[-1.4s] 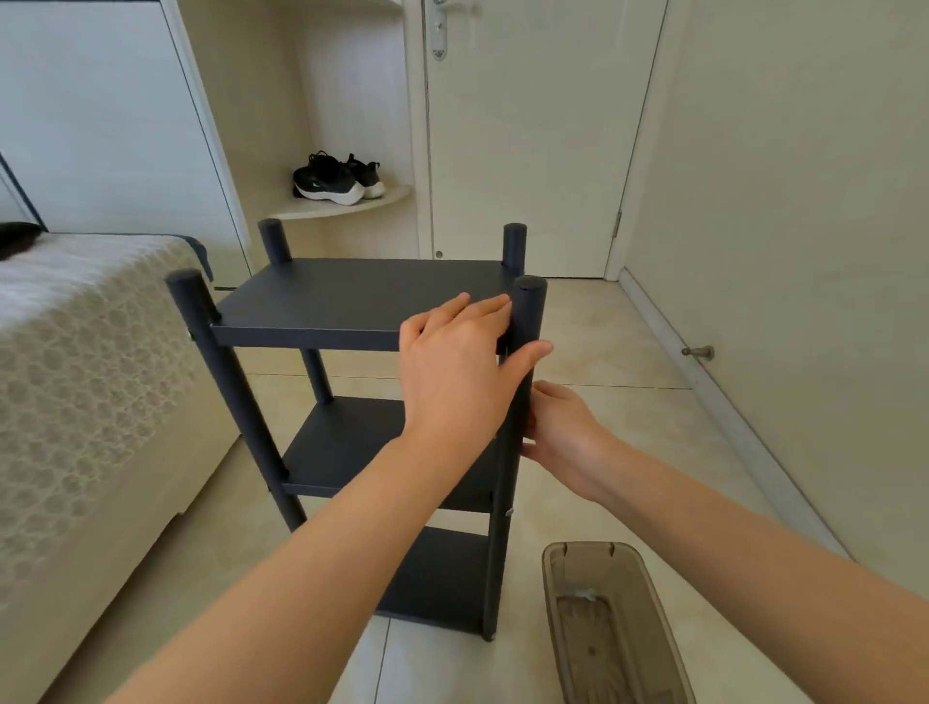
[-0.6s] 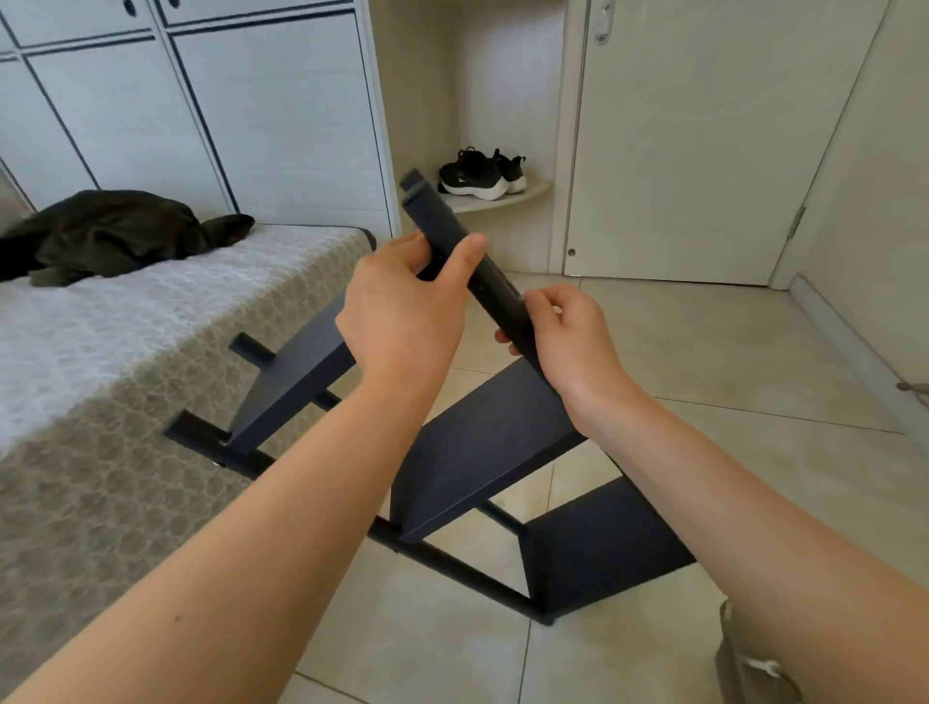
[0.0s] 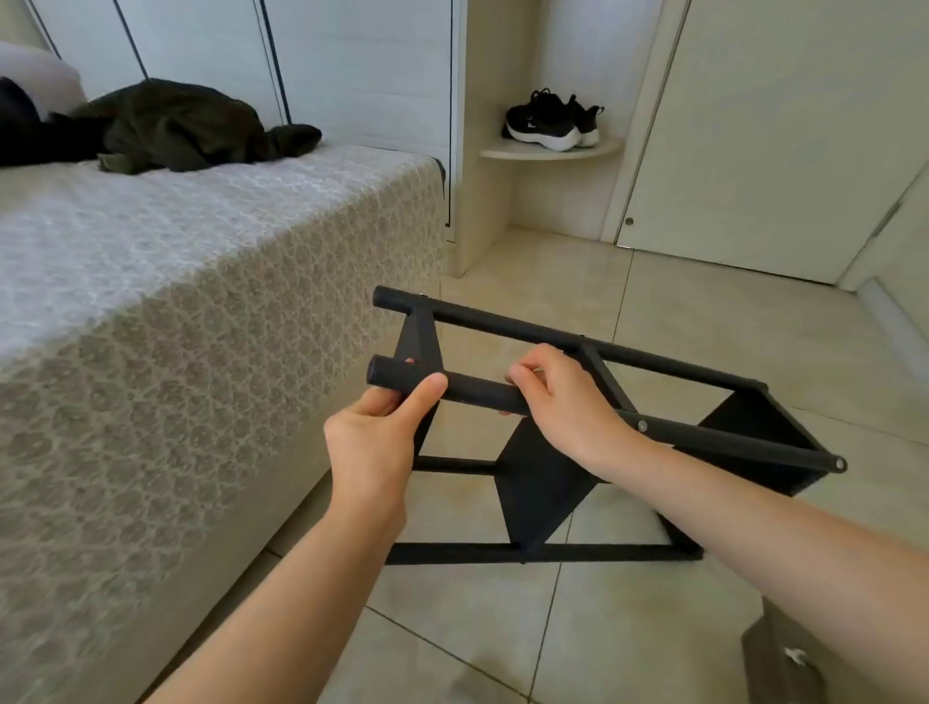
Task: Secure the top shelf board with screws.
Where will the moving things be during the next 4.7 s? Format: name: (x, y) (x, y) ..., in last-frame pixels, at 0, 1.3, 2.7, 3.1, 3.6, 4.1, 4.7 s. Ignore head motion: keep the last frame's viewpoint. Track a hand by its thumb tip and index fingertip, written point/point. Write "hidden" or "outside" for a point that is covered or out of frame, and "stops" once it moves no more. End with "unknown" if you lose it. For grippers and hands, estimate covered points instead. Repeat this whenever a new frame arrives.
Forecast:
black three-tier shelf rack: (559, 464) (543, 486) (524, 483) (525, 486) (526, 487) (531, 478) (532, 448)
left hand: (444, 381)/(436, 372) (429, 519)/(399, 519) (446, 559)/(400, 537) (444, 557)/(405, 527) (440, 545)/(434, 475) (438, 541)/(436, 481) (439, 538)/(433, 484)
right hand: (512, 366)/(506, 375) (430, 412)/(426, 424) (384, 414)/(388, 422) (384, 413)/(389, 420) (385, 413)/(387, 419) (400, 393)/(398, 405) (444, 518)/(436, 521)

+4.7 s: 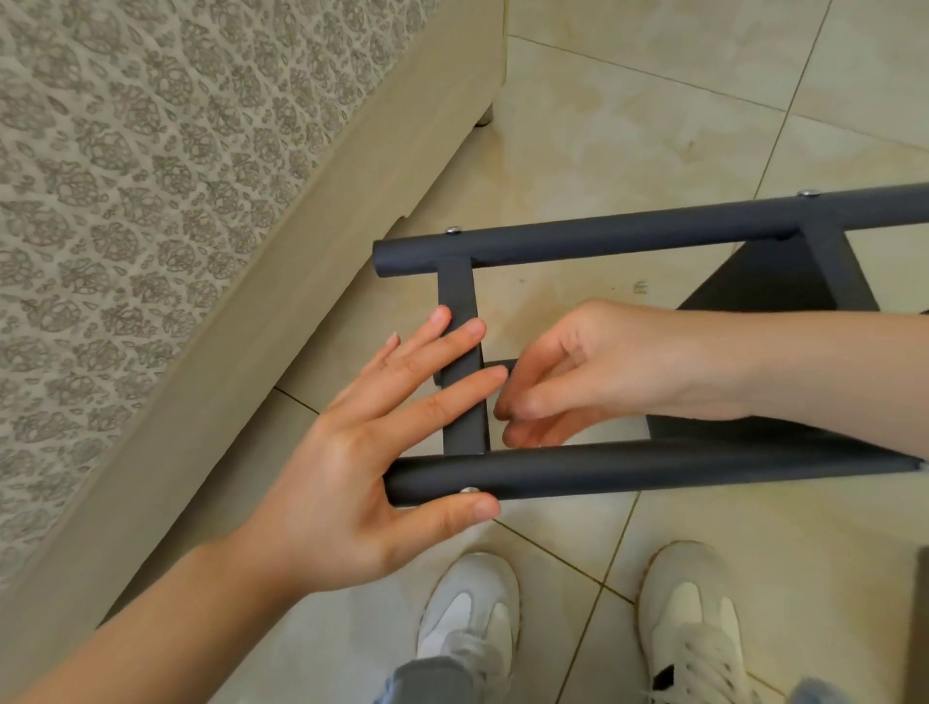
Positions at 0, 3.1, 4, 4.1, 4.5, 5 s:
black three-tier shelf rack: (755, 298) (740, 314) stops

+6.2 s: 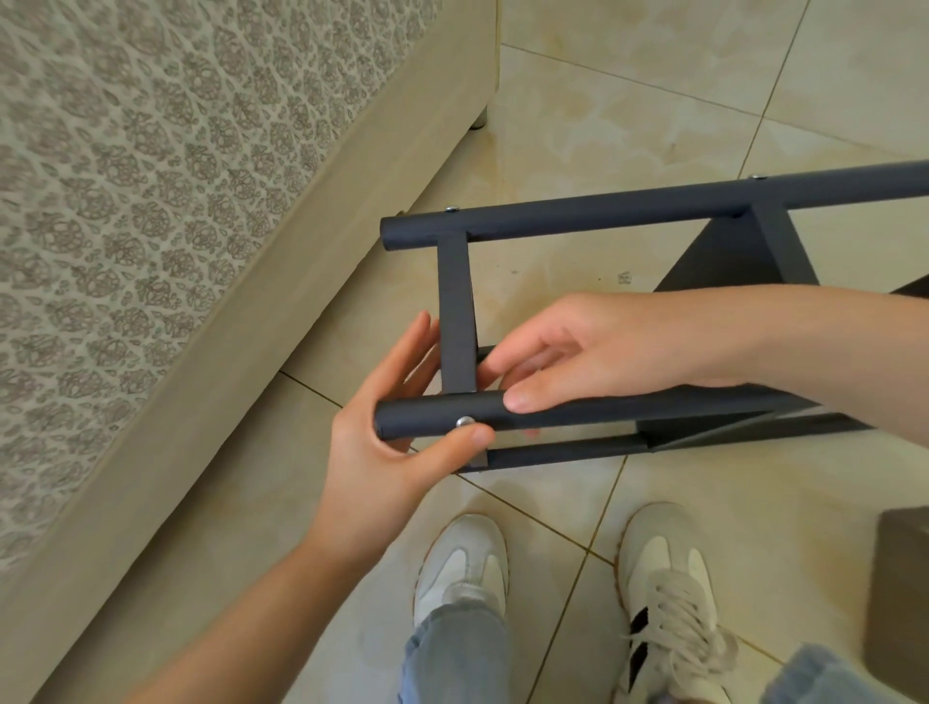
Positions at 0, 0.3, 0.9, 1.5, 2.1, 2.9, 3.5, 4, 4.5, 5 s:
black three-tier shelf rack: (726, 283) (755, 312) (823, 287) outside hidden hidden hidden hidden hidden hidden
left hand: (496, 436)/(430, 315) (505, 445)/(458, 372) (472, 379)/(447, 316) unknown
right hand: (497, 397)/(469, 406) (530, 419)/(499, 400) (565, 335)/(545, 304) unknown

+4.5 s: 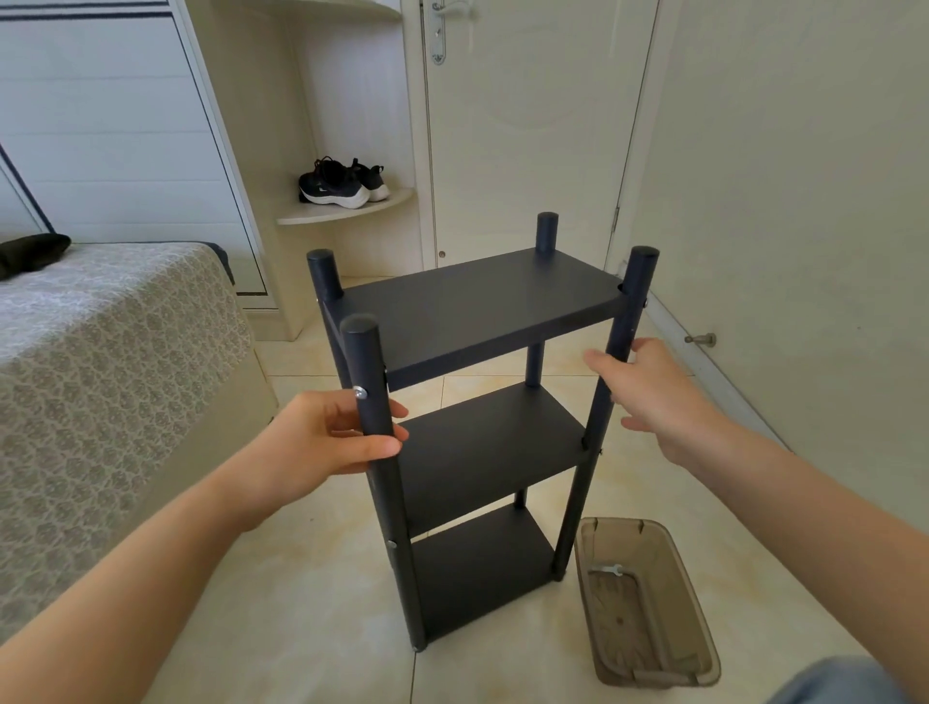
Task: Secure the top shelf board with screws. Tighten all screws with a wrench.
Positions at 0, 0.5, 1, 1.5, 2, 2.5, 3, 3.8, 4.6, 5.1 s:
black three-tier shelf rack: (479, 450) (480, 453) (468, 437) (456, 436) (480, 437) (524, 435) (519, 423) (498, 426) stops
translucent brown plastic bin: (644, 601) (644, 601) (644, 601) (644, 601) (644, 601) (644, 601) (644, 601) (621, 623) stops
left hand: (397, 440)/(405, 420) (444, 465)/(453, 441) (508, 497)/(511, 464) (499, 512)/(507, 492) (520, 436)/(515, 417) (561, 406)/(551, 377) (549, 374)/(531, 349) (535, 370)/(514, 347) (536, 377)/(520, 355) (527, 378)/(509, 355)
right hand: (586, 347)/(617, 342) (510, 317)/(502, 314) (539, 330)/(518, 333) (488, 428)/(473, 396) (522, 319)/(505, 289) (565, 297)/(548, 279) (610, 471)/(604, 475) (570, 621)/(590, 644) (584, 611)/(577, 594) (583, 618)/(581, 594)

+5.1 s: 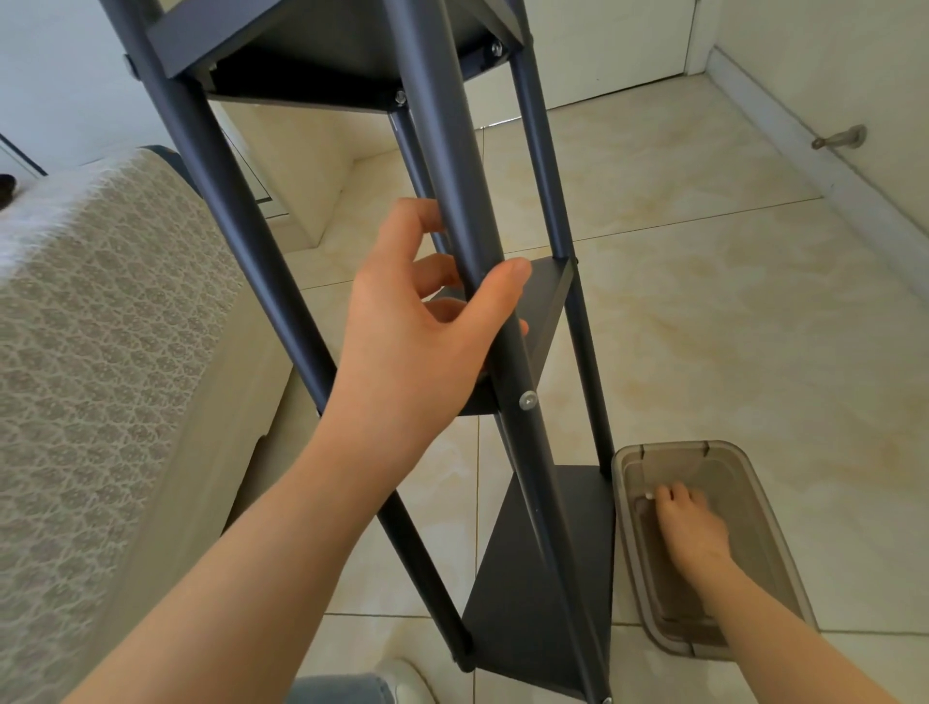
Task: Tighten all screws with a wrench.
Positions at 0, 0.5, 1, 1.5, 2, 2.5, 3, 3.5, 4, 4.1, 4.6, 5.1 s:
black three-tier shelf rack: (479, 348) (488, 347) (484, 353) (455, 363) (437, 387) (434, 404) (405, 398) (385, 389) (385, 385) (386, 386) (366, 408) (338, 427)
small silver wrench: (649, 496) hidden hidden hidden (600, 380) (559, 248) (411, 159) (393, 115) (353, 117) (347, 114) (284, 82) (259, 103)
left hand: (526, 261)/(486, 223) (537, 261)/(501, 226) (530, 266)/(499, 233) (507, 272)/(469, 223) (428, 263)/(391, 216) (422, 308)/(386, 242) (350, 234)/(317, 248) (343, 221)/(316, 220) (328, 215)/(306, 201) (328, 219)/(306, 202) (286, 255)/(281, 230) (263, 264)/(261, 235)
right hand: (662, 522)/(658, 495) (661, 521)/(652, 499) (663, 523)/(649, 498) (685, 472)/(681, 467) (615, 383)/(615, 449) (574, 261)/(533, 305) (419, 151)/(382, 187) (394, 164)/(365, 169) (352, 166)/(364, 175) (343, 171)/(351, 181) (298, 125)/(279, 168) (256, 128)/(257, 194)

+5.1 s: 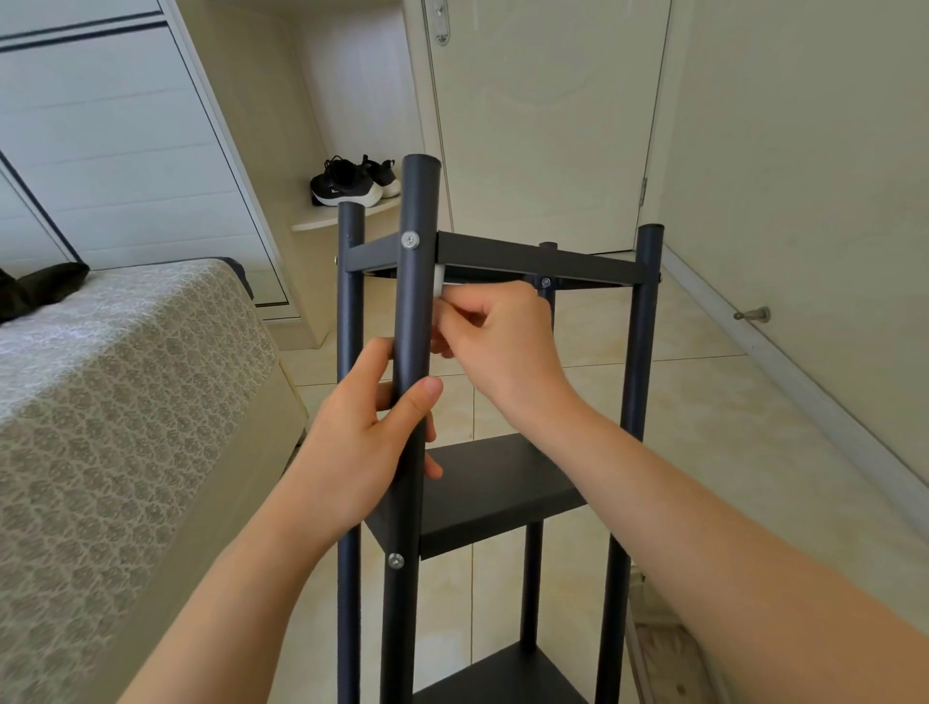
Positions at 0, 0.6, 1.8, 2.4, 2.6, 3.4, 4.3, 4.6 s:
small silver wrench: (438, 283) (430, 285) (413, 282) (437, 285) (435, 282) (416, 283) (623, 379) (588, 372)
left hand: (437, 377)/(434, 359) (416, 371)/(416, 358) (416, 374)/(415, 361) (419, 374)/(417, 357) (420, 376)/(415, 360) (417, 379)/(412, 362) (405, 384)/(401, 367) (343, 370)/(344, 361)
right hand: (433, 296)/(423, 332) (431, 300)/(424, 333) (410, 293)/(402, 315) (441, 304)/(432, 325) (434, 298)/(446, 330) (413, 293)/(405, 297) (610, 398)/(607, 394) (574, 395)/(566, 400)

